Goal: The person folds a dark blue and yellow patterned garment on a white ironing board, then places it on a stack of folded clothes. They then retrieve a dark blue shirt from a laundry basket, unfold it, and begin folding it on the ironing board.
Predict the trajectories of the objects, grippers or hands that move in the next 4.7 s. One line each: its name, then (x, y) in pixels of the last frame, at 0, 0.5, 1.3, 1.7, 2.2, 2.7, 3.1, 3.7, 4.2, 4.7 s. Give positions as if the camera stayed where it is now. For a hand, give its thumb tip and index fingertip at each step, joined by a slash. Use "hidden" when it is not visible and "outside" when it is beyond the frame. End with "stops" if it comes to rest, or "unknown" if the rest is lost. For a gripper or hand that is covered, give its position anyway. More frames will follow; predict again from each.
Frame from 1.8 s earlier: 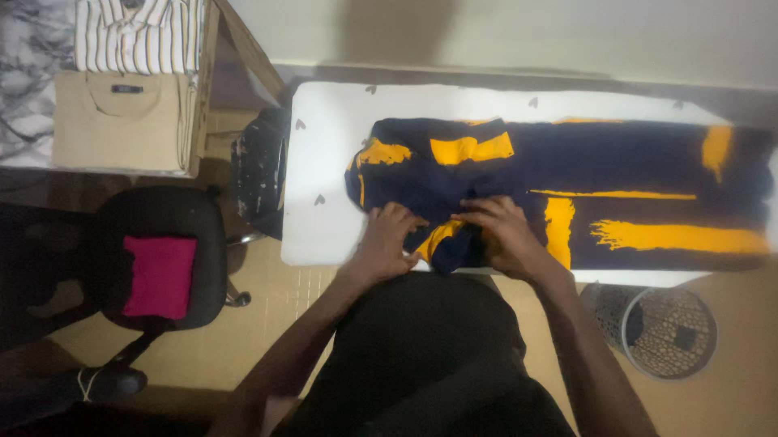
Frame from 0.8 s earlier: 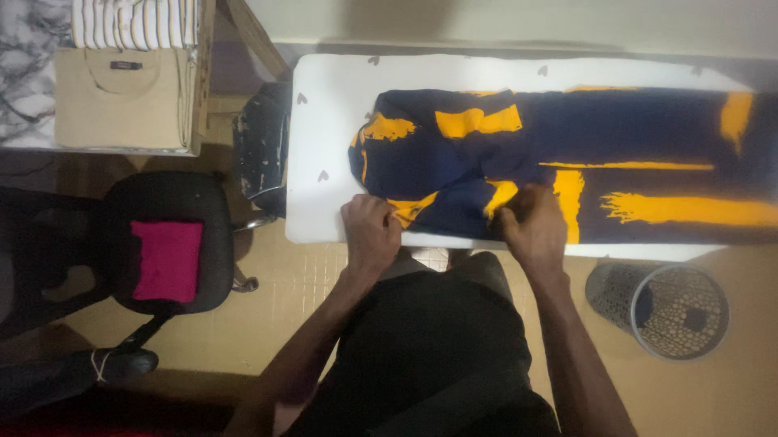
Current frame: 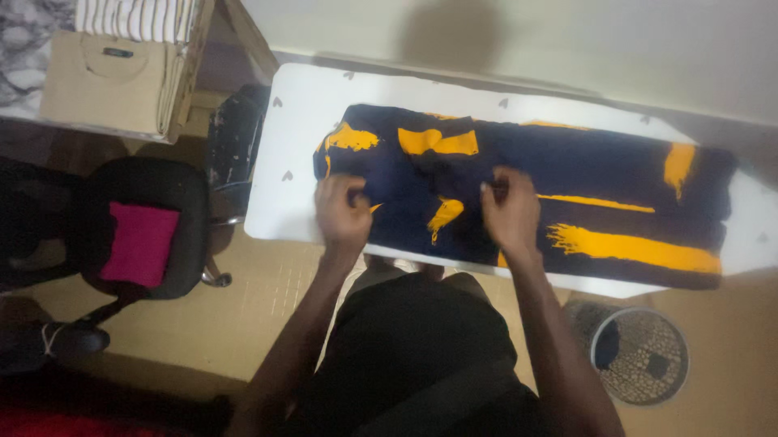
navy and yellow patterned shirt: (525, 194) (525, 200) (537, 214) (536, 211) (535, 208) (522, 200) (523, 206) (516, 196) (506, 192) (509, 191)
left hand: (358, 201)/(359, 185) (372, 122)/(370, 106) (357, 134)/(363, 132) (376, 125)/(369, 121) (361, 124)/(368, 109) (429, 167)/(417, 139) (426, 169)/(412, 138) (429, 203)/(429, 200) (430, 178)/(427, 177) (426, 196)/(421, 185)
right hand: (484, 189)/(498, 174) (466, 137)/(481, 133) (455, 216)/(450, 210) (502, 161)/(511, 152) (487, 191)/(505, 155) (452, 177)/(466, 154) (486, 159)/(491, 138) (485, 167)/(487, 165) (431, 239)/(431, 209) (442, 190)/(445, 175)

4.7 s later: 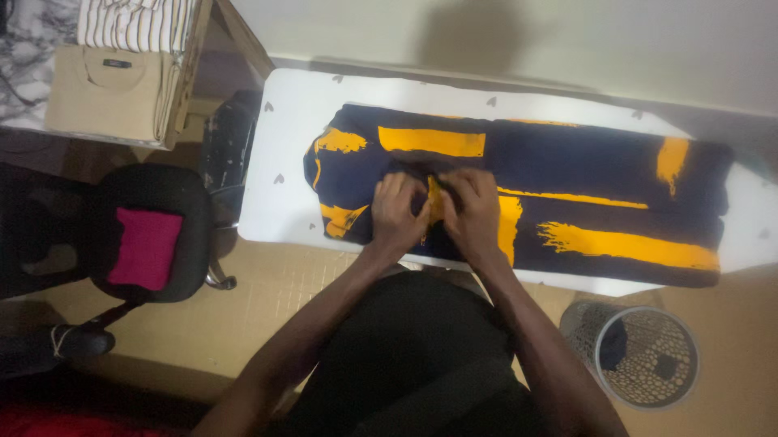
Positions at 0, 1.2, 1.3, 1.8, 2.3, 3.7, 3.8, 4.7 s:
navy and yellow patterned shirt: (520, 197) (536, 167) (536, 167) (536, 167) (543, 141) (429, 156) (429, 157) (427, 168)
left hand: (428, 200)/(422, 189) (465, 202)/(466, 163) (481, 202)/(488, 173) (528, 198)/(536, 187) (521, 208)/(533, 206) (564, 198)/(575, 182) (564, 198)/(573, 182) (563, 192)/(560, 176)
right hand: (444, 195)/(447, 179) (555, 195)/(556, 182) (609, 196)/(626, 189) (677, 161)/(723, 184) (691, 149)/(736, 169) (562, 226)/(571, 235) (566, 224)/(578, 226) (594, 200)/(602, 195)

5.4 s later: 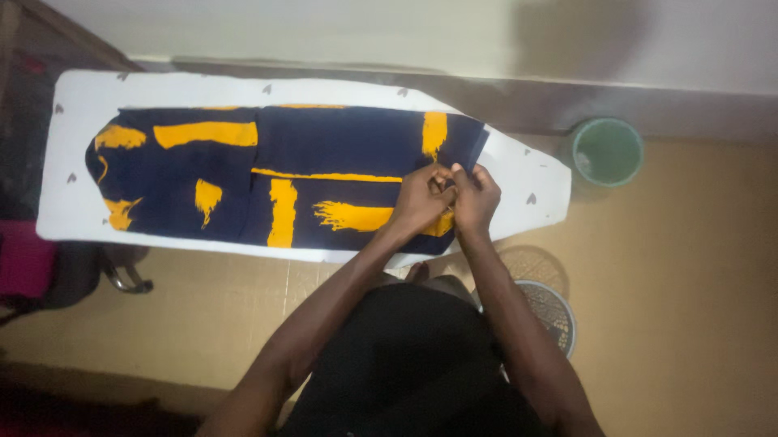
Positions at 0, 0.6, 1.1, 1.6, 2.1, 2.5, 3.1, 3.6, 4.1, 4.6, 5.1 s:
navy and yellow patterned shirt: (286, 177) (266, 200) (288, 190) (358, 175) (340, 174) (335, 191) (351, 194) (351, 196) (356, 207) (343, 206) (331, 203)
left hand: (451, 194)/(450, 182) (384, 179)/(391, 173) (267, 168)/(274, 146) (264, 150)/(267, 138) (246, 160)/(229, 147) (251, 164)/(235, 177) (261, 186)/(255, 199) (259, 196)/(256, 181) (248, 183)/(252, 193) (258, 194)/(247, 185) (239, 187)/(218, 170)
right hand: (456, 167)/(455, 166) (390, 177)/(397, 153) (273, 166)/(272, 146) (267, 158)/(266, 141) (304, 182)/(287, 161) (311, 198)/(297, 187) (278, 203)/(275, 196) (269, 209)/(270, 198) (271, 201)/(267, 173) (401, 189)/(414, 169) (401, 182)/(429, 179)

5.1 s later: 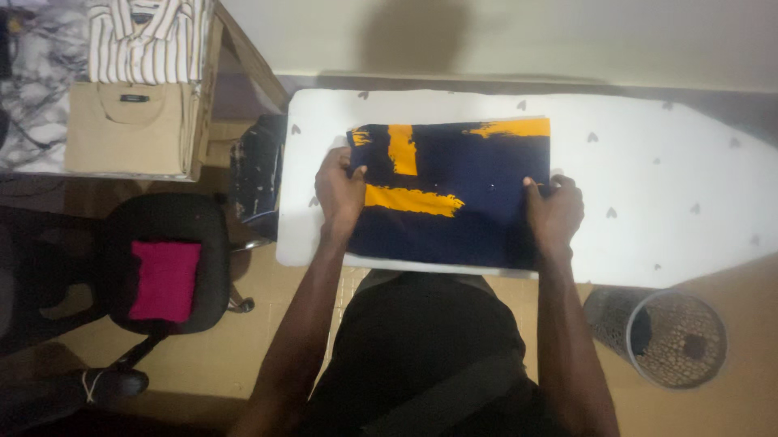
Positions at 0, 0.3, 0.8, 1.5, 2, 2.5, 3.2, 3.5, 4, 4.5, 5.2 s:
navy and yellow patterned shirt: (447, 194) (440, 192) (444, 200) (448, 203) (402, 204) (408, 201) (385, 178) (373, 157) (401, 172) (445, 168) (408, 225)
left hand: (363, 169)/(346, 150) (420, 174)/(412, 150) (508, 208)/(491, 162) (445, 216)/(447, 203) (377, 177)/(384, 171) (379, 186)/(368, 160) (381, 194)/(374, 190) (343, 169)/(397, 168) (339, 161)/(389, 139) (344, 152)/(390, 125) (303, 212)/(338, 182)
right hand: (528, 181)/(560, 180) (519, 182)/(537, 187) (523, 201)/(528, 194) (489, 196)/(496, 169) (397, 233)/(389, 209) (464, 206)/(486, 191) (420, 169)/(422, 138) (404, 208)/(380, 164) (494, 162)/(493, 136) (493, 159)/(469, 145) (447, 178)/(442, 172)

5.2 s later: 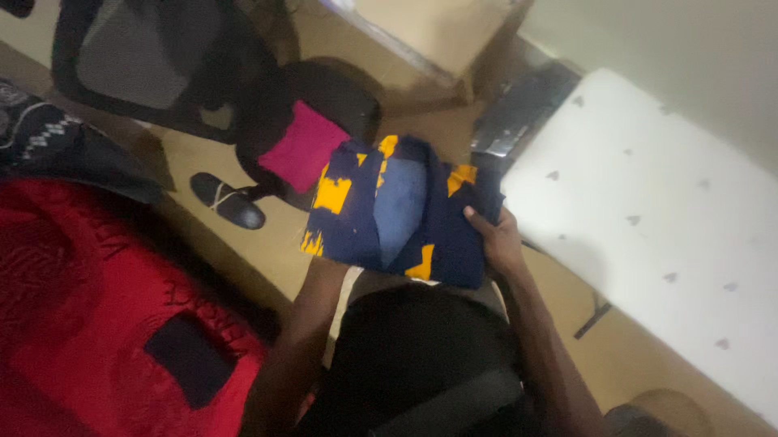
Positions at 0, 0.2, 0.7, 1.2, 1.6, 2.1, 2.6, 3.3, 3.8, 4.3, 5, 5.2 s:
navy and yellow patterned shirt: (401, 212) (383, 207) (315, 108) (152, 3) outside outside outside outside stops
left hand: (330, 173)/(373, 163) (314, 164)/(356, 155) (284, 105)/(320, 107) (246, 63)/(253, 49) outside outside outside outside outside (286, 28)/outside (435, 175)/(469, 149) (443, 217)/(485, 196)
right hand: (468, 208)/(467, 201) (461, 202)/(456, 197) (438, 146)/(434, 146) (359, 102)/(361, 102) (345, 31)/(344, 29) outside outside outside outside (293, 48)/(308, 30) (429, 250)/(452, 251) (442, 281)/(468, 286)

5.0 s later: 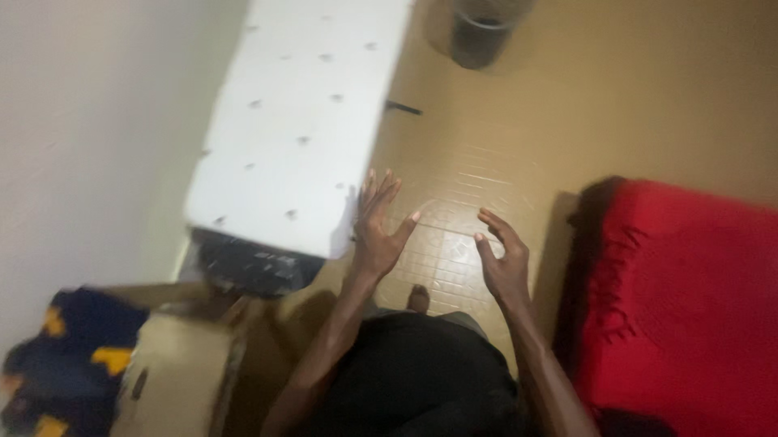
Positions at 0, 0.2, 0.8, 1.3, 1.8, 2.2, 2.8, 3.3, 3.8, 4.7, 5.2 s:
dark blue shirt: (484, 24) (484, 24) (484, 24) (484, 24) (484, 24) (484, 24) (484, 24) (471, 141) (463, 132) (598, 185) (558, 331)
left hand: (417, 217)/(398, 182) (453, 218)/(441, 178) (468, 191)/(454, 153) (472, 171)/(459, 135) (484, 171)/(473, 135) (490, 154)/(487, 126) (472, 172)/(472, 159) (455, 180)/(454, 170) (443, 181)/(438, 182) (511, 214)/(518, 215) (521, 302)/(516, 281)
right hand: (476, 235)/(479, 214) (503, 230)/(510, 208) (526, 196)/(538, 169) (539, 196)/(547, 171) (531, 185)/(540, 162) (532, 189)/(540, 166) (486, 181)/(491, 169) (462, 177)/(471, 167) (462, 188)/(459, 192) (576, 226)/(529, 221) (541, 197)/(512, 204)

